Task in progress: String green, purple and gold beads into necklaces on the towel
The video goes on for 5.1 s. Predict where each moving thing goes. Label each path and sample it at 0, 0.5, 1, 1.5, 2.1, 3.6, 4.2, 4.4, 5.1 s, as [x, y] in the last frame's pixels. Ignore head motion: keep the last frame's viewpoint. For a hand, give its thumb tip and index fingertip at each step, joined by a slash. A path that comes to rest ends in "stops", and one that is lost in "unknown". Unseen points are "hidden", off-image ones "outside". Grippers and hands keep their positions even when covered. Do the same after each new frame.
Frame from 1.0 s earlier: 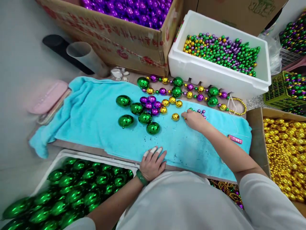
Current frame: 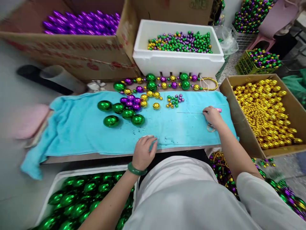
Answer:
long needle with thread: [194, 113] [198, 108] [204, 86] [200, 94] [194, 107] [187, 109] [186, 110] [187, 110] [183, 111]
small green bead: hidden hidden hidden hidden [178, 103] [185, 108] [193, 117] stops
large green bead: [138, 120] [138, 120] [138, 120] [138, 120] [138, 120] hidden [141, 121] [149, 112] [146, 109]
left hand: [156, 143]/[157, 139] [180, 132]/[181, 131] [197, 115]/[199, 112] [178, 110]/[181, 106] [178, 104]/[179, 102] [154, 105]/[152, 97] [147, 123]/[141, 116] [153, 114]/[148, 107] [141, 104]/[138, 97]
right hand: [205, 112]/[202, 112] [206, 111]/[205, 112] [202, 106]/[202, 108] [206, 111]/[204, 111] [203, 117]/[202, 118] [196, 118]/[195, 119] stops

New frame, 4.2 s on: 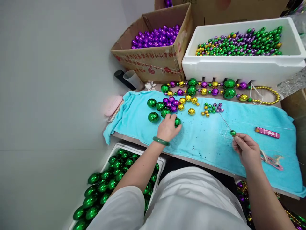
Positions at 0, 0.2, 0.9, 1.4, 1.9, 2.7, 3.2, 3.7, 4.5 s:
long needle with thread: [227, 124] [228, 124] [223, 124] [216, 129] [213, 126] [216, 129] [218, 127] stops
small green bead: [233, 133] [234, 132] [232, 134] [227, 137] [227, 137] [225, 136] [227, 134] stops
medium purple bead: hidden hidden [178, 104] [188, 111] [190, 110] [203, 116] [208, 115] stops
large green bead: [176, 121] [185, 115] stops
left hand: [180, 124]/[177, 117] [188, 117]/[185, 110] [180, 107]/[179, 99] [185, 112]/[190, 105] [188, 111]/[192, 104] [202, 119]/[203, 110] [207, 122]/[208, 110] [209, 123]/[209, 111] [211, 120]/[210, 111]
right hand: [235, 137]/[234, 136] [236, 136]/[235, 136] [236, 138]/[234, 138] [233, 142]/[230, 141] [232, 142]/[230, 142] [229, 139]/[227, 140] [231, 137]/[228, 138] stops

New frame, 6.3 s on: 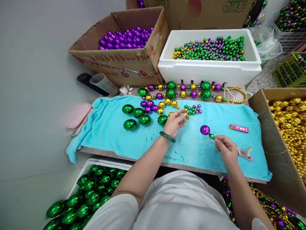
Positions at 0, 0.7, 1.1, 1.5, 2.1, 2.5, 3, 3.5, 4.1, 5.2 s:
long needle with thread: [200, 126] [197, 126] [197, 124] [194, 128] [190, 130] [189, 131] [188, 132] [185, 118] [172, 107] [231, 112]
small green bead: [211, 136] [209, 136] [209, 135] [206, 137] [206, 139] [203, 139] [206, 143] [201, 136] stops
medium purple bead: [205, 130] [202, 130] [202, 129] [199, 132] [198, 135] [195, 135] [199, 137] [195, 132] stops
small gold bead: [185, 114] [182, 114] [197, 124] [193, 128] [191, 131] [189, 131] [192, 133] hidden hidden [189, 128]
large green bead: [163, 120] [163, 120] [163, 120] [161, 121] [165, 121] [176, 126] [180, 127] [190, 128] [187, 128] [178, 139]
left hand: [186, 116]/[186, 112] [182, 116]/[183, 112] [183, 125]/[180, 120] [168, 123]/[162, 116] [159, 118]/[167, 118] [174, 128]/[179, 117] [172, 122]/[180, 117] [177, 111]/[180, 112] [151, 96]/[154, 85] [194, 107]/[195, 107]
right hand: [216, 140]/[214, 140] [213, 140]/[212, 141] [211, 138]/[210, 140] [209, 140]/[208, 142] [210, 143]/[209, 144] [207, 142]/[206, 143] [207, 144]/[206, 140] [207, 128]/[206, 125] [191, 121]/[191, 123] [233, 134]/[230, 132]

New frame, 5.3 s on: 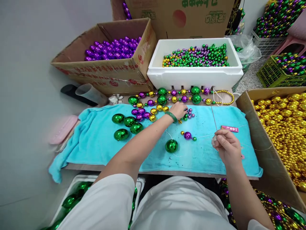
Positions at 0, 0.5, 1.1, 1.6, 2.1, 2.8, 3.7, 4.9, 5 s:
long needle with thread: [214, 118] [195, 126] [189, 127] [188, 127] [194, 126] [187, 129] [188, 130] [191, 126] [190, 126]
small purple bead: [186, 109] [178, 108] [173, 112] [171, 112] [200, 134] [195, 137] [196, 136] [202, 135] [200, 134]
medium gold bead: hidden hidden hidden hidden [162, 121] [163, 116] [171, 120] [194, 129] [193, 129]
left hand: [187, 112]/[189, 112] [177, 109]/[179, 106] [173, 113]/[172, 111] [171, 113]/[170, 111] [168, 123]/[167, 119] [160, 114]/[166, 113] [171, 123]/[171, 116] [171, 110]/[175, 108] [170, 112]/[173, 109]
right hand: [218, 136]/[216, 134] [207, 140]/[206, 139] [203, 141]/[201, 141] [201, 140]/[200, 141] [202, 138]/[201, 138] [199, 141]/[198, 141] [199, 140]/[198, 140] [205, 138]/[204, 139] [204, 138]/[203, 139]

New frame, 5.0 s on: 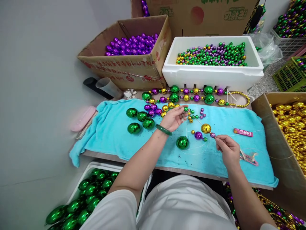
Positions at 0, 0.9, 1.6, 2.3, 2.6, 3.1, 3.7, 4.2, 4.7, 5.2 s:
long needle with thread: [202, 125] [198, 126] [196, 127] [200, 124] [198, 126] [196, 127] [197, 127] [195, 127] [193, 126] [183, 131]
small purple bead: [213, 135] [207, 136] [205, 136] [209, 134] [208, 135] [207, 136] [209, 136] [206, 136] [207, 137] [201, 143]
medium gold bead: [206, 128] [201, 130] [199, 130] [204, 128] [202, 129] [200, 130] [201, 131] [199, 131] [200, 132] [194, 139]
small green bead: [186, 109] [189, 119] [194, 125] [199, 122] [196, 123] [194, 125] [195, 126] [194, 125] [194, 127] [189, 132]
medium purple bead: hidden hidden hidden [160, 111] [168, 108] [177, 114] [177, 113] [181, 117] [181, 118] [178, 129]
left hand: [184, 109]/[187, 107] [189, 117]/[191, 116] [195, 129]/[197, 125] [158, 112]/[161, 108] [165, 108]/[167, 102] [180, 119]/[178, 108] [179, 119]/[177, 108] [181, 118]/[179, 108] [182, 122]/[178, 108] [177, 132]/[177, 121]
right hand: [216, 139]/[215, 139] [209, 138]/[209, 140] [207, 138]/[208, 140] [212, 137]/[212, 138] [212, 138]/[211, 139] [211, 139]/[210, 140] [213, 139]/[212, 141] [210, 139]/[210, 140] [210, 140]/[210, 140] [203, 146]/[204, 142]

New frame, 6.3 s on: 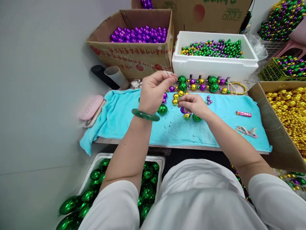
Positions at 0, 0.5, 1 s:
long needle with thread: [160, 69] [159, 70] [173, 64]
left hand: [177, 80]/[176, 83] [188, 105]/[185, 94] [191, 108]/[191, 103]
right hand: [178, 104]/[178, 104] [177, 94]/[176, 97] [182, 91]/[181, 93]

